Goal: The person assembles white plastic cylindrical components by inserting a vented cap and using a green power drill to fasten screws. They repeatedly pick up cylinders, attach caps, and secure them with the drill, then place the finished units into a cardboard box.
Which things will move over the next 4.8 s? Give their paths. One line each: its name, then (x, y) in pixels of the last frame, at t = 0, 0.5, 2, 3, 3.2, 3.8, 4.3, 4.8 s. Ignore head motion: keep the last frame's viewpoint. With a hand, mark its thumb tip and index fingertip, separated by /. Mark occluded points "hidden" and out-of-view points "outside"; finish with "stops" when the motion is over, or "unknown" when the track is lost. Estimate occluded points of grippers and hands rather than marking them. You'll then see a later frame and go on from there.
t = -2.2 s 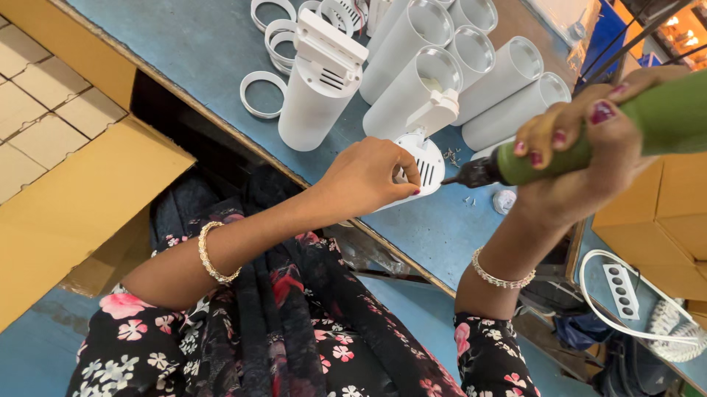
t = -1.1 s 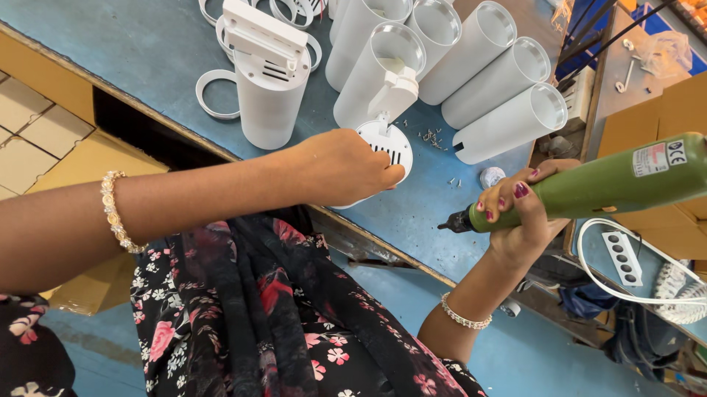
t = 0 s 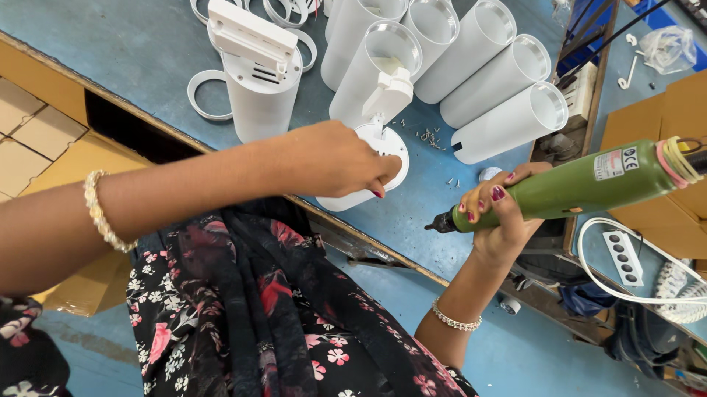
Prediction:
green electric screwdriver: (563, 190) (562, 193) (594, 199) (605, 151) stops
white vented cap with mounting bracket: (382, 130) (382, 129) (377, 144) (377, 144) (377, 144) (372, 160) (364, 160) (366, 142)
left hand: (384, 196)/(378, 172) (394, 191)/(370, 177) (433, 235)/(423, 242) (440, 115)/(438, 100) (443, 186)/(451, 167) (388, 134)/(388, 105) (387, 119)/(383, 111) (375, 96)/(367, 116)
right hand: (500, 192)/(515, 180) (499, 192)/(517, 179) (525, 208)/(557, 169) (457, 234)/(456, 235) (455, 234)/(455, 233) (324, 212)/(365, 180) (324, 215)/(350, 189) (317, 207)/(365, 179)

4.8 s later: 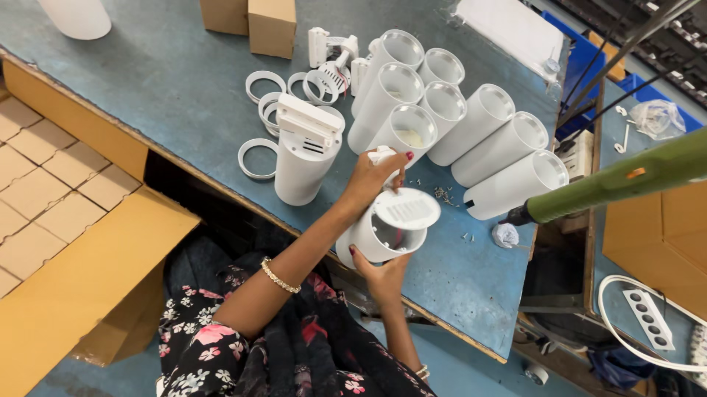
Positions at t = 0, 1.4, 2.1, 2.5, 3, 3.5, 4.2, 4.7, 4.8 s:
white cylindrical housing: (376, 235) (372, 225) (383, 246) (306, 322) (233, 282) (216, 279) (244, 288) (250, 270) (244, 272)
white vented cap with mounting bracket: (400, 193) (326, 49) (310, 49) stops
left hand: (410, 155)/(402, 171) (334, 49)/(318, 33) (250, 247)/(248, 213) (237, 314)/(253, 287) (179, 277)/(195, 281) (163, 264)/(185, 268) (211, 261)/(229, 270) (240, 265)/(242, 270) (237, 263)/(241, 272)
right hand: (352, 250)/(394, 227) (338, 249)/(368, 235) (371, 272)/(372, 256) (321, 316)/(307, 307) (312, 285)/(299, 275) (295, 267)/(299, 243) (284, 270)/(280, 260) (273, 270)/(270, 275) (266, 266)/(266, 257)

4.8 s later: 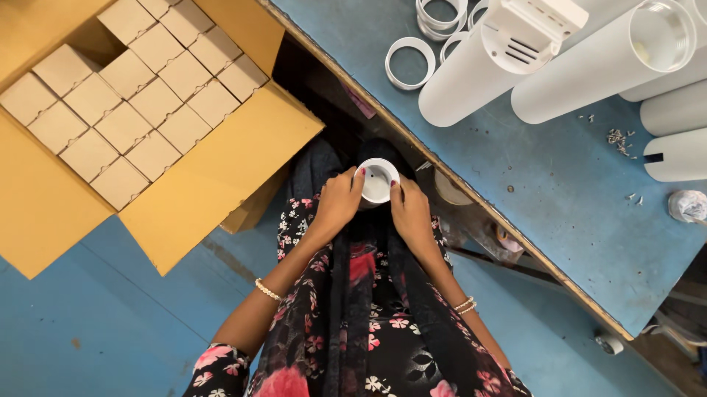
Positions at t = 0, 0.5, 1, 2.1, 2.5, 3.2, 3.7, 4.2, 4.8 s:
white cylindrical housing: (376, 182) (373, 179) (372, 191) (372, 185) (371, 183) (366, 176) (363, 189) (372, 185) (366, 188)
left hand: (362, 170)/(360, 180) (361, 177)/(350, 163) (360, 179)/(354, 185) (356, 180)/(349, 189) (371, 166)/(351, 173) (354, 182)/(342, 170) (357, 171)/(353, 177) (361, 193)/(354, 176) (359, 172)/(347, 184)
right hand: (395, 179)/(393, 170) (386, 166)/(393, 175) (385, 185)/(384, 186) (378, 171)/(386, 167) (382, 191)/(384, 196) (380, 161)/(386, 176) (383, 190)/(379, 185) (386, 168)/(390, 178) (387, 187)/(383, 195)

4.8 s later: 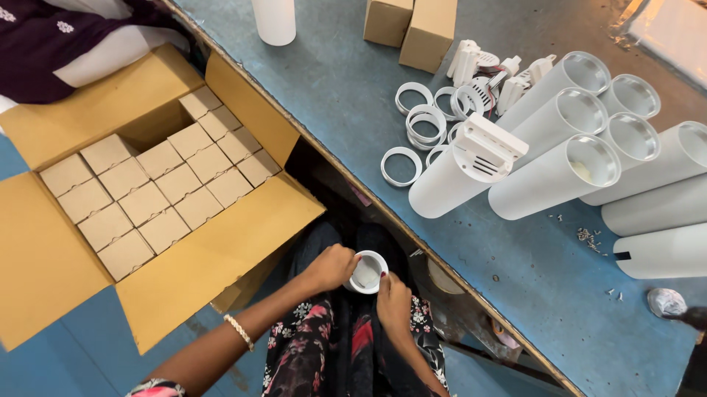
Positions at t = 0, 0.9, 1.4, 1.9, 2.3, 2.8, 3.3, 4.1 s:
left hand: (361, 256)/(348, 267) (364, 244)/(357, 251) (349, 277)/(348, 267) (365, 287)/(364, 254) (370, 285)/(372, 260) (369, 294)/(370, 260) (367, 297)/(370, 260) (351, 281)/(343, 262)
right hand: (385, 272)/(381, 280) (384, 267)/(380, 262) (377, 267)/(378, 270) (351, 282)/(360, 277) (358, 290)/(367, 276) (362, 284)/(365, 281) (364, 298)/(366, 288) (372, 265)/(384, 278)

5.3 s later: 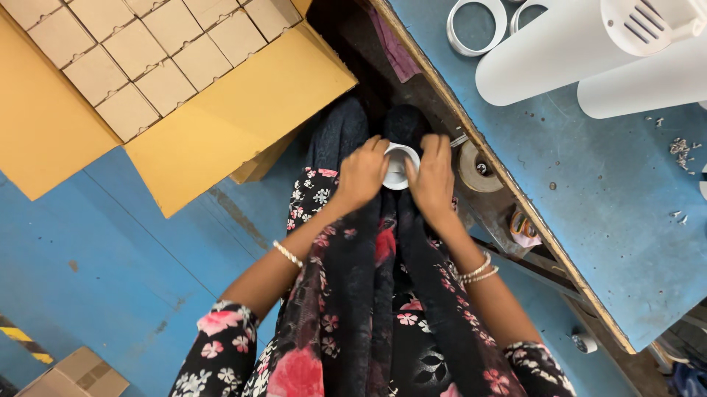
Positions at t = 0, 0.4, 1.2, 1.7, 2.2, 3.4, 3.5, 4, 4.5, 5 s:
left hand: (387, 157)/(386, 140) (384, 157)/(389, 144) (389, 181)/(392, 138) (392, 179)/(394, 136) (394, 185)/(393, 140) (394, 179)/(391, 141) (396, 179)/(391, 140) (386, 176)/(392, 139) stops
right hand: (408, 161)/(423, 145) (406, 159)/(413, 152) (384, 156)/(385, 154) (387, 171)/(389, 163) (389, 184)/(394, 176) (385, 174)/(383, 168) (391, 159)/(386, 157) (377, 177)/(386, 163) (410, 182)/(400, 175) (376, 172)/(378, 172)

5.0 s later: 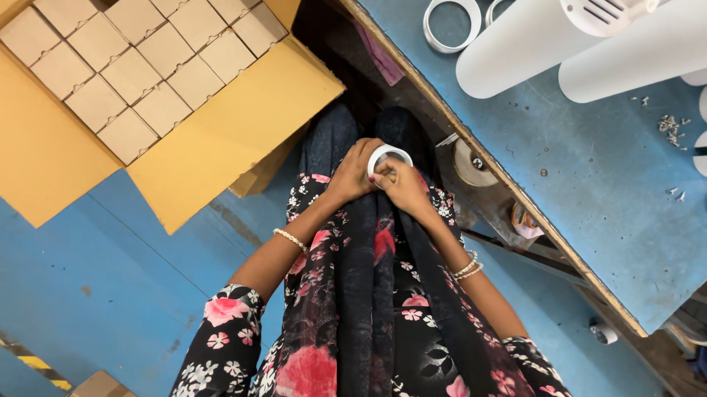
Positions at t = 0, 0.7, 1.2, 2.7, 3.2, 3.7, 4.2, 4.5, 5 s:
white cylindrical housing: (388, 164) (384, 160) (379, 159) (381, 142) stops
left hand: (386, 179)/(381, 142) (379, 158)/(370, 146) (370, 167)/(354, 144) (369, 129)/(363, 131) (371, 151)/(354, 127) (370, 145)/(362, 117) (374, 126)/(369, 126) (382, 150)/(363, 121) (368, 130)/(364, 121)
right hand: (372, 176)/(374, 176) (402, 165)/(406, 164) (387, 145)/(402, 157) (384, 150)/(397, 144) (388, 123)/(400, 141) (396, 125)/(404, 137) (391, 149)/(401, 142) (388, 120)/(405, 140) (393, 127)/(401, 140)

